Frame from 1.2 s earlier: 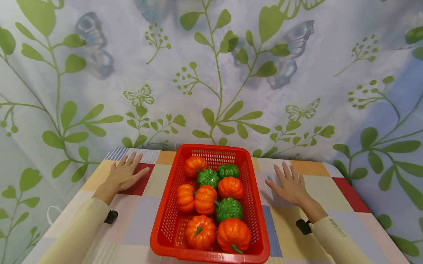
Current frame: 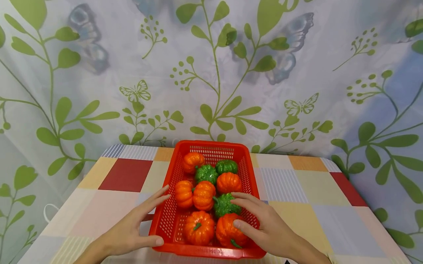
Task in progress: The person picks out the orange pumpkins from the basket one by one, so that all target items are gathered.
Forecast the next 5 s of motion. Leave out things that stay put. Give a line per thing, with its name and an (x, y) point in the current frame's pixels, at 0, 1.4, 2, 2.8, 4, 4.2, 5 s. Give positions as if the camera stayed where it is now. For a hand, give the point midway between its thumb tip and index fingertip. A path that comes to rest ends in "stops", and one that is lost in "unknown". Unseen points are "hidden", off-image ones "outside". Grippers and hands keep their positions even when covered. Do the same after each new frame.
orange toy pumpkin: (232, 231) (229, 230) (227, 230) (224, 225) (227, 219) (230, 220) (246, 213)
left hand: (170, 216) (167, 226) stops
right hand: (235, 213) (226, 228) (226, 228) (224, 221) (233, 212) (235, 210) (255, 204)

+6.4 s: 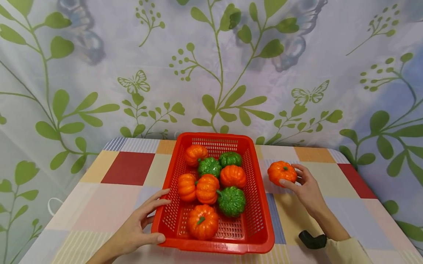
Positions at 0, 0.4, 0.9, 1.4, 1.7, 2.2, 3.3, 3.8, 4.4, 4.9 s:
right hand: (290, 171) (288, 173) (288, 175) (289, 175) (288, 174) (291, 172) (263, 176) (220, 191) (202, 207) (201, 216)

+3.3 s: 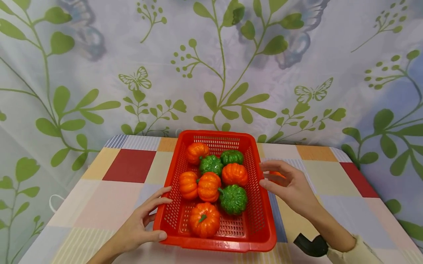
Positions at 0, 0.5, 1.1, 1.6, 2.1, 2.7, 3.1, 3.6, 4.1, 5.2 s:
orange toy pumpkin: (204, 220) (204, 220) (204, 220) (204, 220) (202, 220) (203, 220) (201, 220) (191, 219) stops
right hand: (265, 174) (222, 189) (204, 205) (203, 214) (204, 220) (207, 223) (203, 217) (202, 219) (193, 216) (192, 217)

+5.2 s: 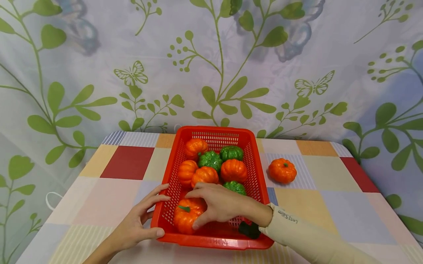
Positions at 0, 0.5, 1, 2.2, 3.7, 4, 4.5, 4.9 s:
orange toy pumpkin: (190, 216) (193, 213) (198, 205) (214, 191) (294, 185) (303, 183) (314, 177) (317, 177)
right hand: (190, 215) (193, 209) (199, 201) (213, 190) (299, 181) (307, 179) (320, 173) (323, 172)

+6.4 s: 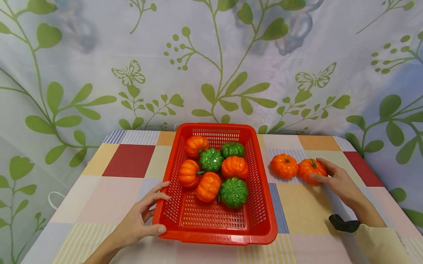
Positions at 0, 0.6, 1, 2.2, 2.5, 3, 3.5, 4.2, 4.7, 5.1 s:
right hand: (317, 165) (325, 161) (310, 160) (226, 167) (210, 169) (208, 177) (208, 184) (209, 188) (206, 183) (207, 183)

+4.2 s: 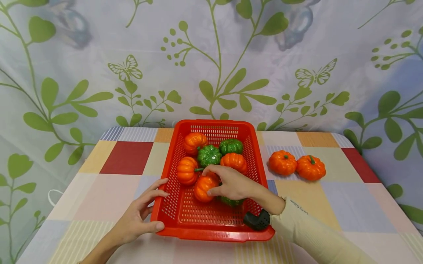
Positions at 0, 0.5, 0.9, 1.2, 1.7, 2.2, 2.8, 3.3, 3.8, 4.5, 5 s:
orange toy pumpkin: (206, 187) (205, 185) (205, 183) (204, 182) (204, 177) (208, 174) (229, 175) (246, 183) (260, 185) (288, 187) (296, 188)
right hand: (207, 186) (205, 181) (206, 181) (207, 180) (204, 173) (207, 172) (229, 174) (245, 179) (263, 182) (291, 183) (305, 186)

